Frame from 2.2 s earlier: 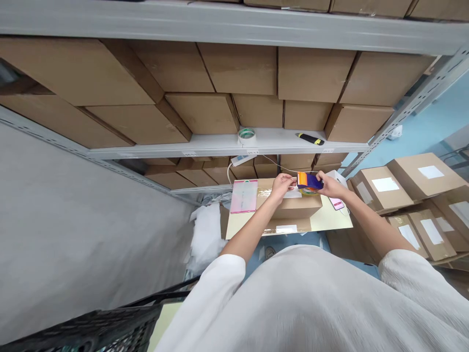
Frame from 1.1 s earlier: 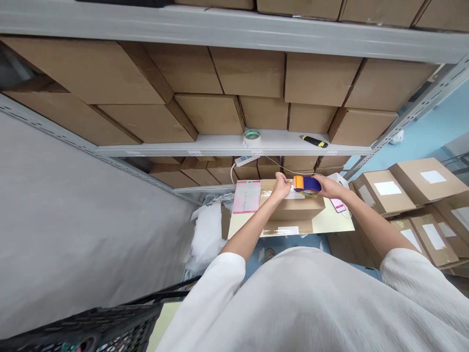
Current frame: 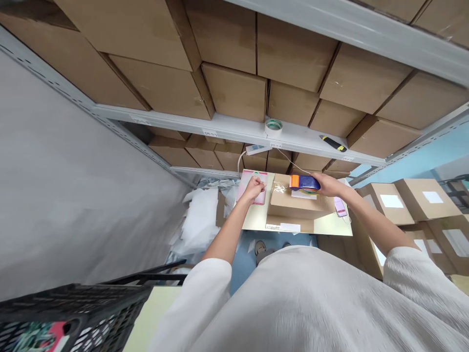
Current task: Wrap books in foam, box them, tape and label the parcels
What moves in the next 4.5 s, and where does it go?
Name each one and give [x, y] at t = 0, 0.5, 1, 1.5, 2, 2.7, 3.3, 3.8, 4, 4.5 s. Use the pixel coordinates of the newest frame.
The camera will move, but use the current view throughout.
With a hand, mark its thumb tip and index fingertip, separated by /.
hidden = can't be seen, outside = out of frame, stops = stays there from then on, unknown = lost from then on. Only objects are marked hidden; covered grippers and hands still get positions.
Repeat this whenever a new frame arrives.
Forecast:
blue and orange tape dispenser: [305, 183] [296, 182] [295, 183] [298, 182] [308, 185] [359, 196] [352, 199] [346, 197] [345, 197] [347, 210]
left hand: [267, 184]/[258, 180] [270, 188]/[261, 185] [273, 187]/[267, 187] [282, 190]/[281, 178] [287, 199]/[282, 179] [285, 197]/[281, 180] [284, 198]/[283, 180] [292, 197]/[286, 183] stops
right hand: [308, 191]/[307, 181] [305, 190]/[301, 180] [304, 190]/[300, 180] [305, 190]/[303, 179] [314, 193]/[315, 186] [360, 204]/[360, 197] [356, 205]/[351, 198] [349, 201]/[342, 194] [348, 202]/[342, 194] [342, 212]/[344, 212]

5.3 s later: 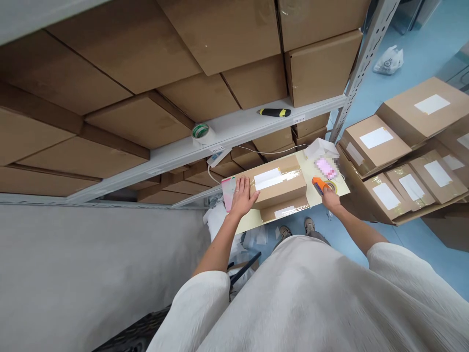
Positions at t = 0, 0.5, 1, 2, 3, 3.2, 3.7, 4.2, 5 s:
brown cardboard box with white labels: [276, 189] [275, 189] [272, 188] [268, 177] [273, 188] [270, 185] [269, 179] [263, 183] [268, 185]
left hand: [258, 191]/[249, 176] [257, 189]/[248, 177] [252, 181]/[240, 174] [245, 194]/[238, 194] [234, 180]/[239, 179] [220, 180]/[234, 180] [231, 189]/[238, 190] [249, 187]/[257, 181] [252, 213]/[242, 188]
right hand: [322, 197]/[323, 189] [318, 181]/[319, 180] [287, 169]/[298, 153] [300, 177]/[309, 178] [298, 166]/[301, 162] [306, 159]/[301, 159] [309, 165]/[305, 170] [275, 176]/[270, 175] [297, 185]/[284, 154]

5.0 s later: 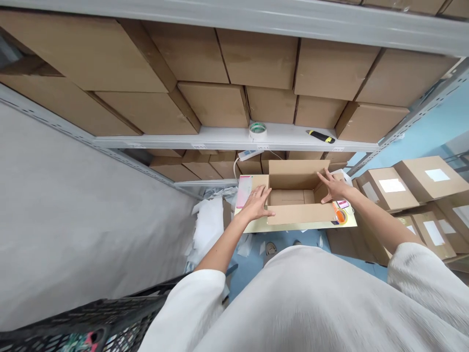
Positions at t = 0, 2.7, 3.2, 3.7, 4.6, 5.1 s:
pink book wrapped in foam: [244, 191] [237, 175] [280, 157] [297, 194] [297, 194] hidden
left hand: [273, 215]/[271, 189] [228, 189]/[217, 186] [259, 173]/[252, 164] [284, 180]/[286, 172] [275, 200]/[275, 190] [278, 187]/[270, 177]
right hand: [321, 203]/[317, 172] [321, 203]/[315, 175] [322, 203]/[316, 175] [326, 202]/[320, 177] [333, 174]/[326, 176] [333, 170]/[328, 170]

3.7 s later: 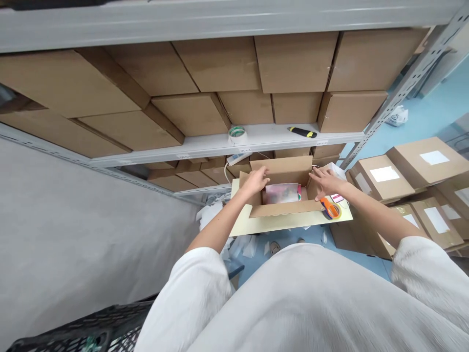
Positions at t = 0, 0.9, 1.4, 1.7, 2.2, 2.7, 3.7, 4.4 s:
blue and orange tape dispenser: [331, 208] [331, 208] [331, 208] [331, 208] [331, 208] [331, 208] [329, 207] [308, 173]
left hand: [269, 180]/[270, 172] [256, 202]/[260, 191] [262, 188]/[256, 179] [265, 185]/[255, 172] [265, 184]/[256, 169] [275, 191]/[279, 185] stops
right hand: [314, 199]/[307, 173] [317, 170]/[312, 172] [317, 165]/[315, 166] [313, 163]/[312, 165] [311, 165]/[310, 168] [308, 182]/[306, 180] [326, 214]/[327, 212] [319, 175]/[314, 175]

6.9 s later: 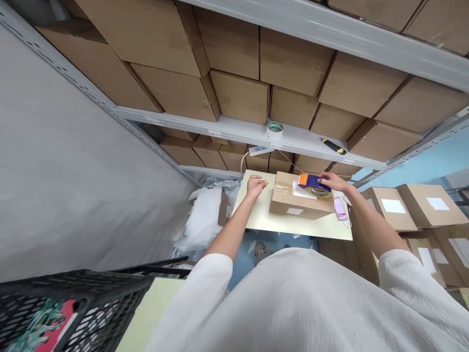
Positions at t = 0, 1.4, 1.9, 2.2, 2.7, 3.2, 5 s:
blue and orange tape dispenser: [314, 185] [307, 184] [307, 183] [307, 183] [306, 184] [353, 197] [358, 201]
left hand: [269, 181]/[260, 178] [270, 186]/[263, 185] [273, 188]/[269, 183] [270, 189]/[271, 182] [287, 195]/[286, 180] stops
right hand: [317, 182]/[318, 181] [311, 191]/[310, 181] [311, 190]/[309, 181] [311, 190]/[310, 181] [311, 193]/[310, 183] [358, 204]/[358, 197] [355, 204]/[358, 203]

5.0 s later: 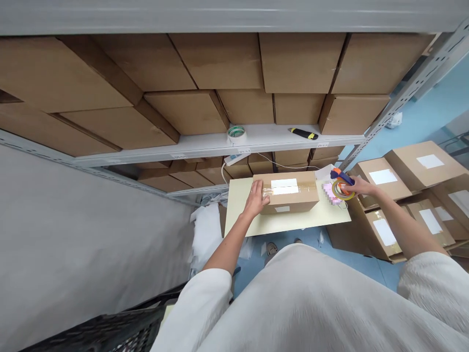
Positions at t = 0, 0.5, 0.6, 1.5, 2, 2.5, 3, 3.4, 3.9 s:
brown cardboard box with white labels: [285, 192] [283, 192] [283, 192] [281, 193] [281, 189] [288, 183] [291, 178] stops
blue and orange tape dispenser: [342, 183] [296, 159] [279, 146] [269, 131] stops
left hand: [267, 196]/[263, 180] [268, 197]/[264, 180] [269, 198]/[264, 181] [267, 198]/[266, 185] [273, 193]/[277, 194] [303, 178]/[305, 184] [312, 171]/[317, 174] [315, 170]/[320, 173] [324, 166]/[327, 171]
right hand: [340, 187]/[344, 184] [301, 163]/[302, 159] [285, 152]/[286, 145] [292, 154]/[290, 146] [340, 199]/[338, 197] [329, 177]/[325, 175] [318, 176]/[316, 170] [320, 177]/[318, 167] [324, 171]/[327, 173]

